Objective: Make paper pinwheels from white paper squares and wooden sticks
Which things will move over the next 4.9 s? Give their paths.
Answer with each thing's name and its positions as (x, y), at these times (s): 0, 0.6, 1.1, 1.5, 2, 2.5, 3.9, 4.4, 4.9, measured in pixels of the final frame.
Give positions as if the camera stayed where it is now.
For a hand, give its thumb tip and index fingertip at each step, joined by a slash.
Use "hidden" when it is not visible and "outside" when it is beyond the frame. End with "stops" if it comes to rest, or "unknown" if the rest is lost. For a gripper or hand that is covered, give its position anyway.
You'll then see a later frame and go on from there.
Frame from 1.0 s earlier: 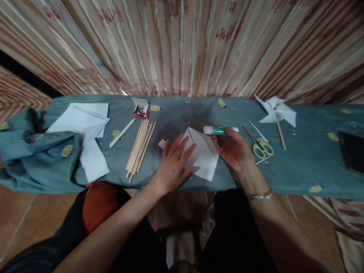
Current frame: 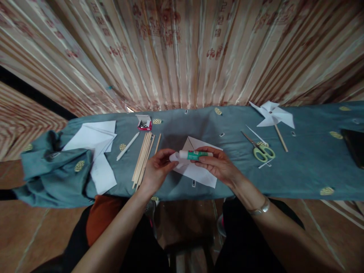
green and white glue stick: (196, 155) (194, 158) (193, 160) (182, 157) (171, 147) stops
translucent white glue cap: (174, 157) (175, 158) (178, 161) (170, 160) (165, 157) (161, 155) stops
left hand: (180, 162)/(174, 154) (180, 163)/(176, 154) (182, 167)/(181, 158) (178, 161)/(177, 154) (179, 162)/(177, 149) (200, 181)/(202, 176) (198, 174)/(204, 171) stops
right hand: (199, 159)/(198, 151) (196, 163)/(195, 154) (194, 166)/(193, 158) (194, 162)/(193, 153) (216, 166)/(207, 163) (219, 175)/(206, 169) (206, 165)/(202, 164) (208, 164)/(200, 162) (209, 165)/(198, 162)

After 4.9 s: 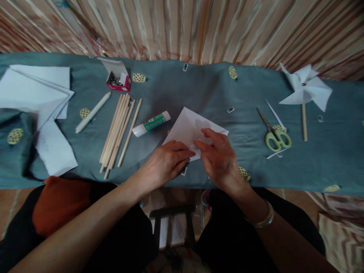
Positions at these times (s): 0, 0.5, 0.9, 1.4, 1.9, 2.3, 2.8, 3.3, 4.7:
white paper square with diagonal cuts: (193, 142) (192, 143) (192, 143) (195, 144) (192, 146) (194, 146) (196, 150) stops
left hand: (189, 159)/(197, 157) (190, 162)/(196, 158) (192, 163)/(195, 159) (188, 162)/(191, 158) (189, 170)/(194, 160) (192, 172)/(193, 170) (190, 178)/(191, 176) (191, 179)/(201, 171) (193, 177)/(199, 169)
right hand: (205, 150)/(191, 145) (202, 151)/(189, 147) (202, 148)/(188, 146) (221, 135)/(216, 122) (219, 149)/(217, 142) (227, 152)/(215, 146) (210, 164)/(207, 165) (202, 156)/(197, 159) (200, 154)/(197, 157)

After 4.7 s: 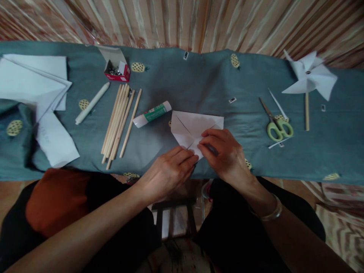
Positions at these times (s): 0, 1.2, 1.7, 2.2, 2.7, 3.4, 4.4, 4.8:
left hand: (195, 166)/(200, 159) (195, 167)/(198, 160) (192, 164)/(197, 158) (178, 141)/(183, 142) (184, 145)/(186, 142) (189, 140)/(189, 138) (188, 139)/(191, 118) (188, 138)/(191, 112)
right hand: (201, 144)/(198, 147) (203, 151)/(189, 144) (219, 125)/(211, 114) (225, 139)/(223, 133) (214, 146)/(208, 144) (215, 145)/(206, 143) (213, 145)/(204, 142) (213, 144)/(203, 139)

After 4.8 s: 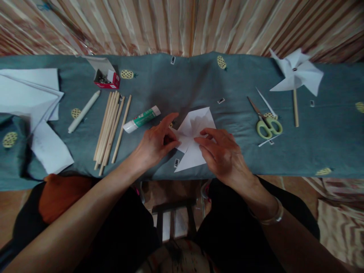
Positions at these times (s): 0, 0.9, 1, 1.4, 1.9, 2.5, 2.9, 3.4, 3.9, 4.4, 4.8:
left hand: (178, 141)/(179, 116) (185, 146)/(189, 143) (188, 147)/(189, 143) (188, 147)/(189, 145) (193, 153)/(188, 149) stops
right hand: (202, 146)/(193, 141) (203, 145)/(187, 140) (202, 145)/(187, 141) (200, 155)/(195, 141) (227, 150)/(219, 138) (231, 155)/(221, 143) (227, 156)/(221, 143) (220, 156)/(211, 149) (203, 144)/(200, 144) (198, 140)/(195, 142) (198, 139)/(195, 142)

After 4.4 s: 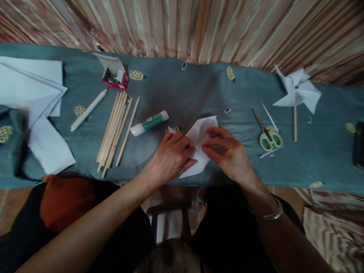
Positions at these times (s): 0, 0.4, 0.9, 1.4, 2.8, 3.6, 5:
right hand: (205, 147)/(202, 149) (205, 147)/(202, 149) (205, 147)/(202, 150) (203, 150)/(193, 151) (211, 156)/(195, 149) (211, 156)/(196, 148) (220, 135)/(217, 132)

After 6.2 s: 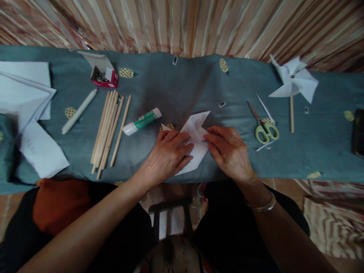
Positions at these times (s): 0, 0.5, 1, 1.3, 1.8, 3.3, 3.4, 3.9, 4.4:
left hand: (192, 157)/(193, 149) (192, 158)/(192, 148) (193, 157)/(193, 148) (193, 158)/(193, 147) (192, 157)/(193, 148) (184, 137)/(187, 108) (184, 139)/(187, 109) (187, 137)/(194, 108) (190, 141)/(201, 118)
right hand: (210, 142)/(199, 139) (211, 143)/(199, 140) (195, 139)/(202, 141) (196, 139)/(203, 139) (195, 136)/(200, 126) (195, 137)/(200, 126) (195, 138)/(199, 127) (195, 137)/(200, 126) (194, 139)/(200, 121)

